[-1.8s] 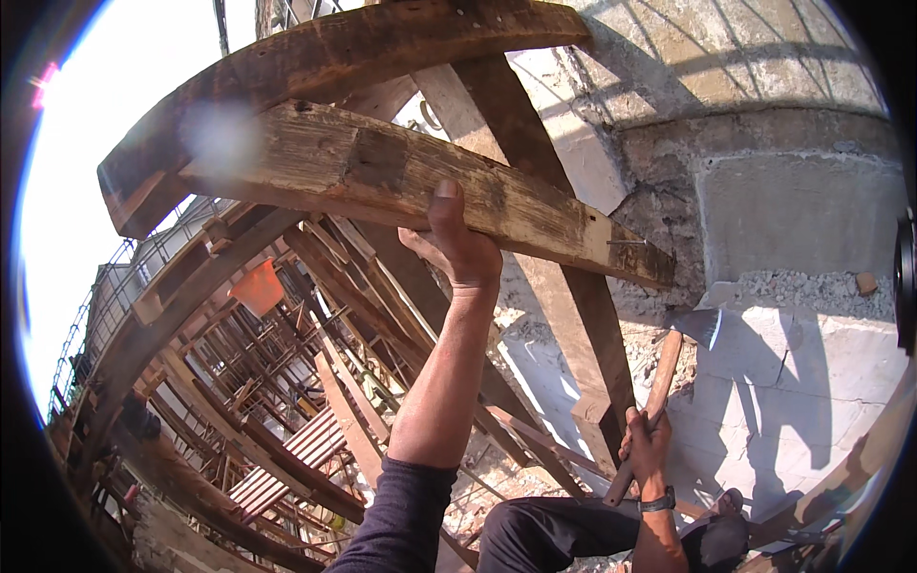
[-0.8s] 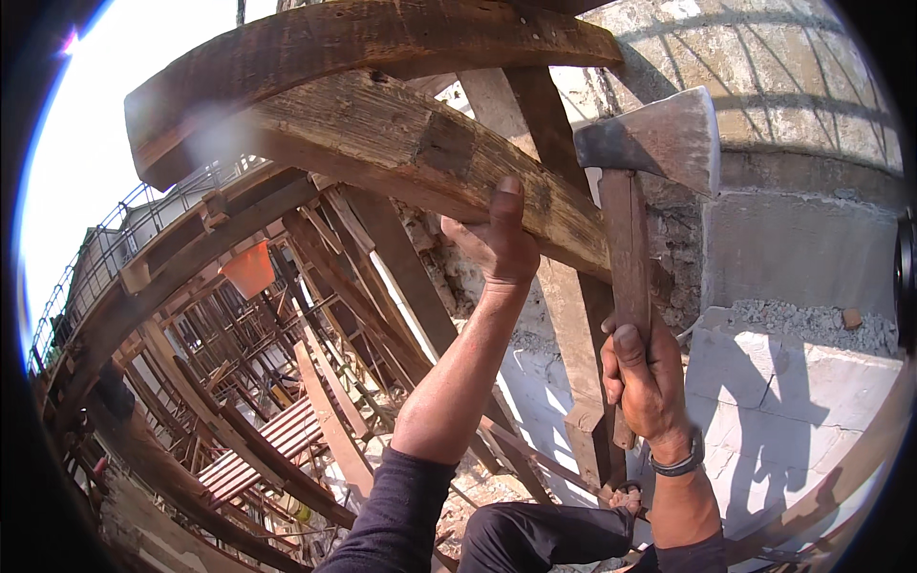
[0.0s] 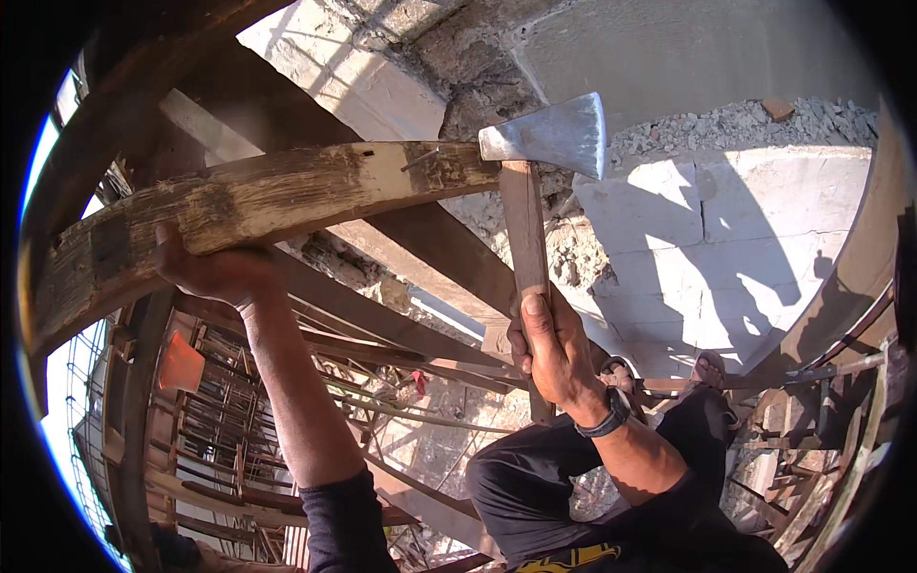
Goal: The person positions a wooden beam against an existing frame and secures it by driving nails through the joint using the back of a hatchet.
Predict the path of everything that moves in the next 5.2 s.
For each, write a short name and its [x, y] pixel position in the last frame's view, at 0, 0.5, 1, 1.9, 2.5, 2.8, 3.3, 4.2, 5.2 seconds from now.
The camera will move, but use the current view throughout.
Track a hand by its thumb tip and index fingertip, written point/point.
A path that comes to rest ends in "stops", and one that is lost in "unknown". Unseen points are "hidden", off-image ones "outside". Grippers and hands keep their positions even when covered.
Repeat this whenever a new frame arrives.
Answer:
weathered wooden beam with angled ends: [251, 203] [264, 203] [270, 195] [273, 203] [263, 210] [261, 216] [210, 219] [252, 208] hidden
hatchet with wooden handle: [526, 236] [748, 248] [680, 247] [531, 240] [773, 219] [598, 204] [685, 226] [559, 250] [586, 274]
left hand: [158, 232]/[169, 184] [159, 229]/[164, 182] [159, 225]/[168, 179] [165, 232]/[167, 192] [158, 240]/[168, 194] [167, 245]/[171, 202] [205, 218]/[195, 201] [175, 235]/[185, 193] unknown
right hand: [530, 293]/[516, 314] [683, 280]/[615, 263] [614, 282]/[573, 281] [607, 258]/[572, 285] [748, 233]/[676, 244] [631, 258]/[585, 306] [704, 258]/[646, 284] [560, 296]/[549, 327] [584, 291]/[568, 322]

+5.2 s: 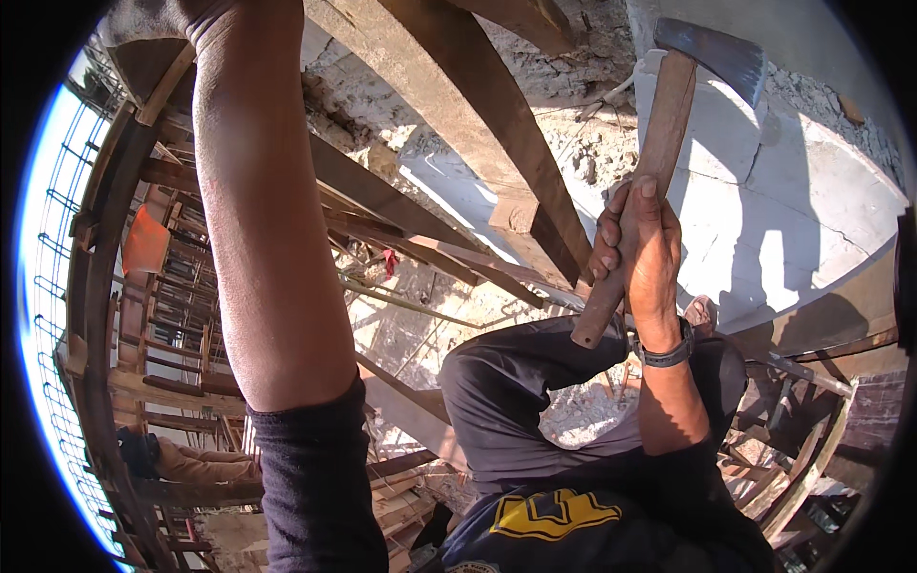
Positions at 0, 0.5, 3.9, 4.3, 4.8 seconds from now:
hatchet with wooden handle: [656, 160] [659, 167] [608, 119] [604, 120] outside
right hand: [654, 177]/[617, 211] [646, 182]/[624, 216] [546, 45]/[564, 0] [550, 56]/[565, 20] [516, 64]/[555, 4]

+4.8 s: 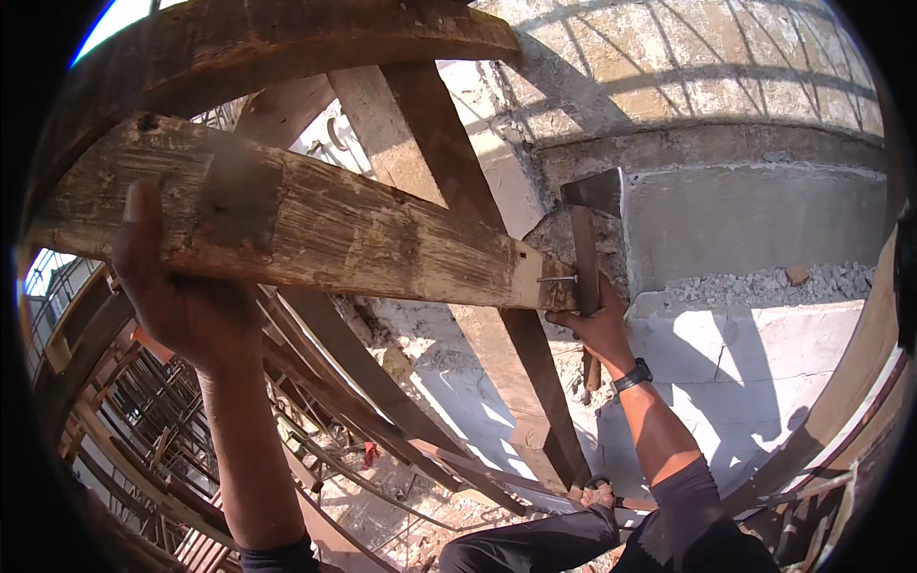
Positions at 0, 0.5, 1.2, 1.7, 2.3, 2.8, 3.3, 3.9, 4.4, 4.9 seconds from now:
weathered wooden beam with angled ends: [322, 229] [387, 239] [315, 222] [320, 203] [347, 226] [355, 240] [361, 245] [354, 242] [375, 241] [361, 246]
hatchet with wooden handle: [586, 265] [584, 271] [580, 264] [575, 269] [577, 273] [610, 291] [686, 330] [807, 380] [762, 393] [574, 370]
left hand: [143, 238]/[151, 188] [117, 204]/[128, 157] [139, 192]/[161, 151] [319, 204]/[316, 138] [293, 217]/[319, 166] [277, 241]/[285, 189] [261, 232]/[286, 180] [256, 231]/[274, 177] [271, 227]/[292, 173] [271, 234]/[291, 182]
right hand: [551, 319]/[582, 267] [549, 315]/[577, 269] [553, 314]/[578, 261] [546, 317]/[571, 266] [545, 318]/[572, 266] [596, 321]/[595, 313] [666, 378]/[646, 377] [794, 371]/[765, 359] [741, 395]/[721, 371] [558, 405]/[553, 402]

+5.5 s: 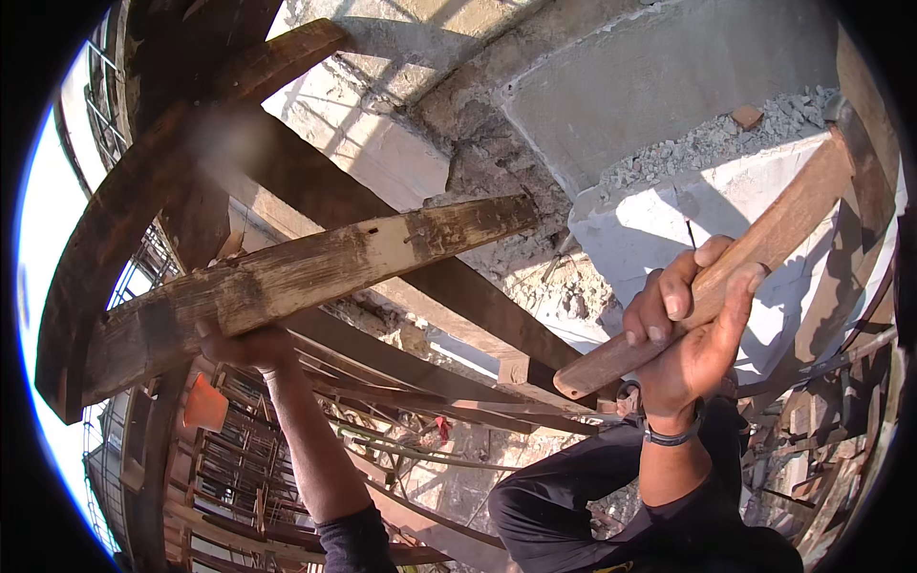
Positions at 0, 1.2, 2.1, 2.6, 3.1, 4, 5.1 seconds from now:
weathered wooden beam with angled ends: [272, 282] [272, 284] [275, 271] [275, 270] [270, 292] [271, 284] [221, 292]
hatchet with wooden handle: [752, 251] [691, 229] [722, 319] [482, 307] [492, 304] [569, 234] [583, 308]
left hand: [195, 319]/[199, 263] [196, 316]/[198, 280] [192, 308]/[203, 283] [207, 311]/[224, 306] [200, 320]/[214, 319] [207, 317]/[187, 317] [116, 326]/[117, 301]
right hand: [685, 260]/[631, 262] [673, 271]/[621, 273] [684, 310]/[629, 274] [543, 333]/[524, 321] [505, 330]/[504, 330] [564, 290]/[554, 309] [576, 334]/[583, 336]

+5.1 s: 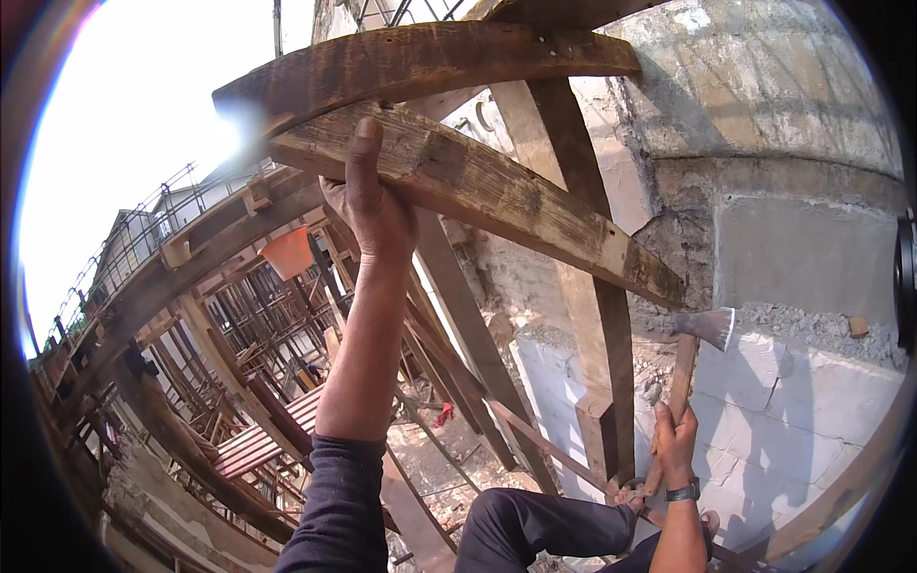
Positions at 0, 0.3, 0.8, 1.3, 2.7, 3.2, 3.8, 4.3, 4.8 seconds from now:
weathered wooden beam with angled ends: [480, 186] [463, 177] [434, 161] [425, 148] [449, 163] [474, 174] [440, 164] [435, 156] [435, 156]
hatchet with wooden handle: [679, 390] [679, 394] [665, 389] [678, 405] [654, 381] [649, 331] [645, 262] [650, 317] [638, 525]
left hand: [361, 131]/[355, 115] [351, 137]/[370, 105] [298, 174]/[379, 90] [276, 184]/[342, 75] [267, 162]/[288, 99] [252, 152]/[275, 105] [258, 181]/[294, 99] [328, 270]/[382, 198] outside
right hand: [663, 405]/[664, 411] [656, 414]/[667, 409] [660, 412]/[655, 421] [670, 435]/[670, 446] [642, 410]/[667, 405] [650, 347]/[616, 361] [587, 294]/[618, 282] [592, 359]/[621, 337] [627, 548]/[635, 555]

